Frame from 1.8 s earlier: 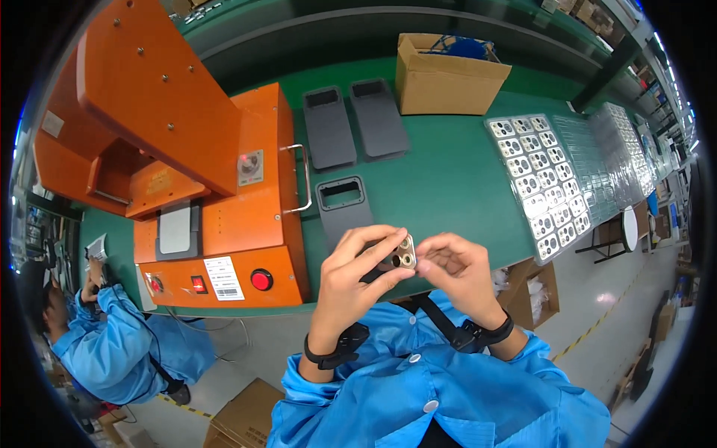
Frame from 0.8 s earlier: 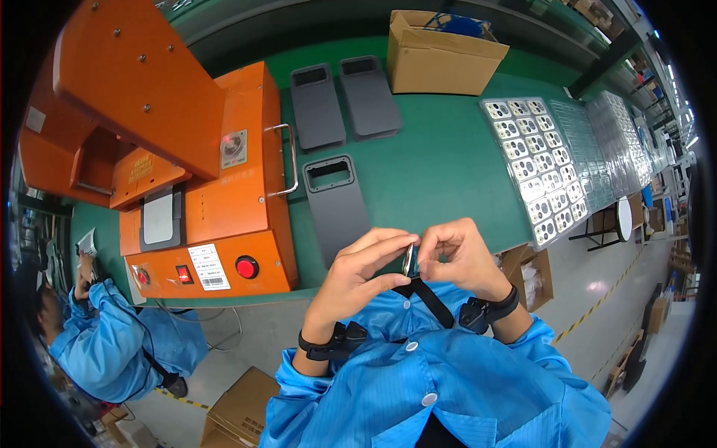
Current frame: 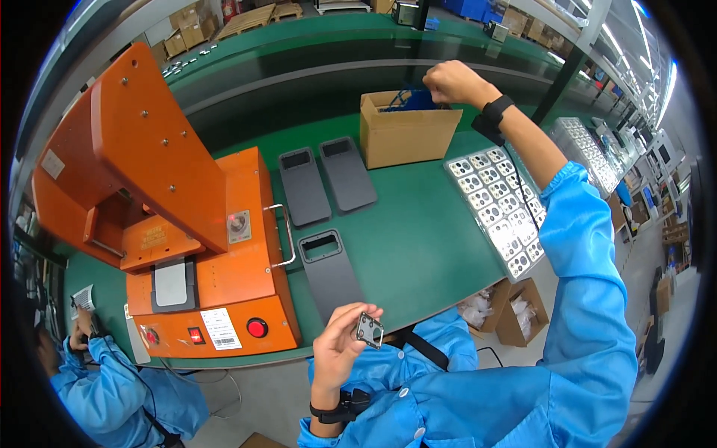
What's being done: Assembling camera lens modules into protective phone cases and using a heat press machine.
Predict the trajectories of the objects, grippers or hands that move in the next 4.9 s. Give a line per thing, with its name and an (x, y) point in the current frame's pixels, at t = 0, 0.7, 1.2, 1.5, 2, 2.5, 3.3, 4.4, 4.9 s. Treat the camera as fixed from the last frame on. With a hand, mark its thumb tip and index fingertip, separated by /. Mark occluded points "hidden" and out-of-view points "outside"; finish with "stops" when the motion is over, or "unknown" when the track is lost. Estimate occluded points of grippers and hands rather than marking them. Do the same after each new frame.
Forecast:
silver camera lens plate: (369, 330) (402, 268) (418, 274) (430, 272) (434, 268) (431, 271) (412, 268) (410, 275) (408, 279)
dark gray phone case with pale back: (330, 276) (330, 276) (330, 276) (330, 276) (360, 271) (428, 288) (413, 289) (410, 305) (409, 308)
left hand: (365, 345)/(365, 304) (399, 292)/(377, 259) (420, 297)/(405, 274) (358, 290)/(332, 271) (373, 303)/(354, 268) (430, 327)/(435, 293) (412, 324)/(416, 284) (185, 276)/(158, 271) (186, 278)/(166, 273)
right hand: (437, 93)/(439, 89) (404, 289)/(409, 269) (415, 293)/(420, 268) (424, 295)/(430, 267) (434, 288)/(429, 261) (452, 283)/(416, 263) (425, 274)/(414, 273) (420, 265)/(418, 266) (418, 271)/(417, 269)

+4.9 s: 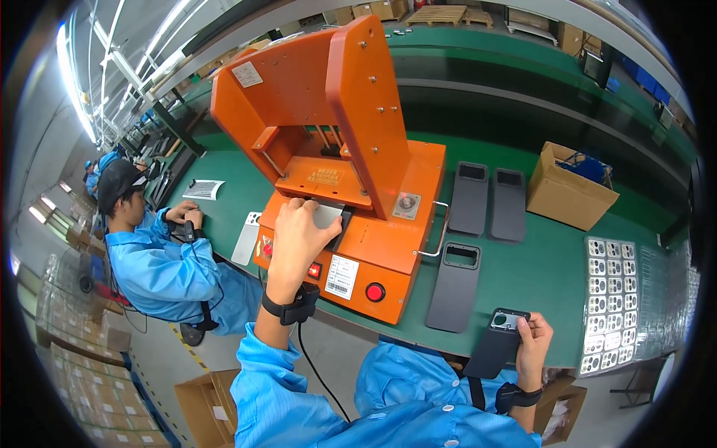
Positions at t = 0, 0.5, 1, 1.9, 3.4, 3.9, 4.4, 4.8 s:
silver camera lens plate: (507, 321) (506, 321) (504, 322) (512, 322) (531, 304) (494, 292) (324, 203) hidden
dark gray phone case with pale back: (494, 345) (493, 345) (493, 346) (500, 345) (517, 335) (497, 308) (316, 228) (326, 212)
phone case with pale back: (325, 216) (325, 216) (324, 214) (243, 237) (249, 232) stops
left hand: (334, 220)/(315, 207) (336, 219)/(315, 204) (334, 220)/(315, 205) (246, 258)/(234, 252) (240, 254)/(228, 244) (478, 335)/(485, 321) (318, 253)/(295, 232) (335, 221)/(314, 207)
right hand: (519, 319)/(519, 317) (517, 319)/(518, 317) (516, 320)/(517, 319) (523, 318)/(523, 318) (540, 302)/(541, 307) (511, 289)/(507, 287) (515, 315)/(503, 307) (517, 316)/(515, 311)

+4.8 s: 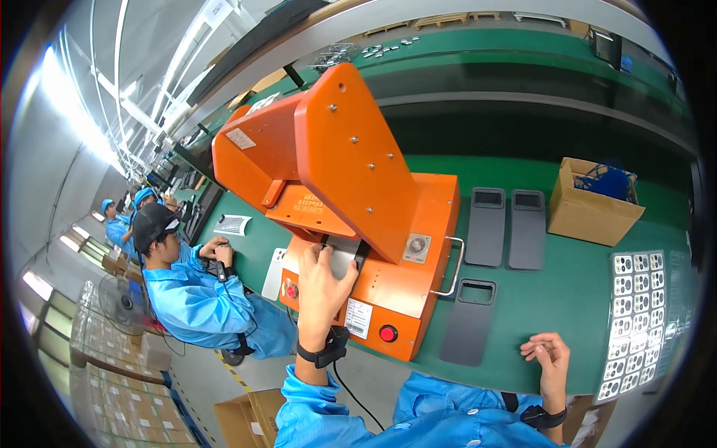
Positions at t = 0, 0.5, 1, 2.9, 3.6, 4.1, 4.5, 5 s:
silver camera lens plate: hidden hidden hidden (521, 325) (519, 340) (516, 346) (486, 339) (489, 341)
blue backing film: hidden hidden hidden (521, 325) (522, 341) (522, 351) (624, 166) (620, 180)
left hand: (351, 261)/(330, 249) (344, 299)/(328, 282) (304, 309)/(266, 293) (513, 323)/(532, 304) (509, 349)/(530, 323) (507, 354)/(521, 324) (470, 345)/(485, 311) (478, 345)/(481, 302)
right hand: (535, 345)/(534, 339) (466, 361)/(464, 351) (405, 360)/(376, 342) (530, 332)/(529, 321) (527, 353)/(528, 349) (529, 360)/(534, 356) (645, 178)/(650, 174) (640, 180)/(638, 172)

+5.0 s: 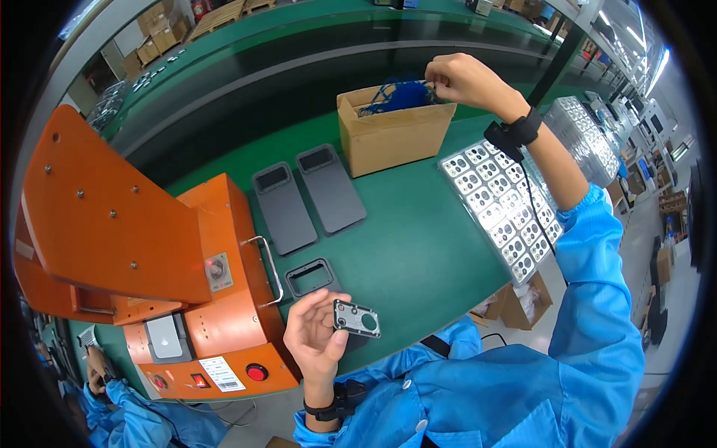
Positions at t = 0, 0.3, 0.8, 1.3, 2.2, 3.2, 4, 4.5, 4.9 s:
silver camera lens plate: (356, 319) (359, 296) (395, 295) (408, 296) (422, 268) (415, 278) (414, 278) (423, 266) (412, 276)
dark gray phone case: (317, 293) (317, 293) (317, 293) (317, 293) (414, 297) (405, 306) stops
left hand: (348, 331)/(319, 287) (350, 323)/(321, 274) (389, 319)/(374, 287) (357, 318)/(325, 294) (424, 338)/(426, 301) (413, 348)/(422, 308) (414, 347)/(423, 307) (418, 351)/(412, 313) (417, 344)/(416, 309)
right hand: (443, 82)/(438, 76) (442, 220)/(434, 213) (398, 308)/(393, 284) (416, 314)/(413, 287) (437, 285)/(404, 259) (442, 292)/(405, 272) (442, 287)/(404, 270) (445, 279)/(408, 260) (432, 293)/(399, 270)

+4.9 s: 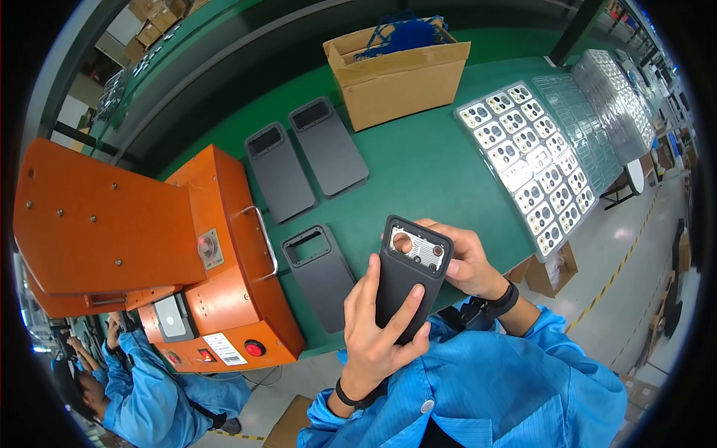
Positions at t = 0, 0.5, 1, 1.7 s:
silver camera lens plate: (418, 248) (417, 251) (416, 252) (402, 237)
left hand: (423, 323)/(421, 285) (423, 326)/(422, 288) (424, 325)/(423, 287) (415, 306)/(393, 268)
right hand: (439, 269)/(405, 239) (444, 271)/(406, 243) (445, 267)/(406, 242) (421, 245)/(403, 230)

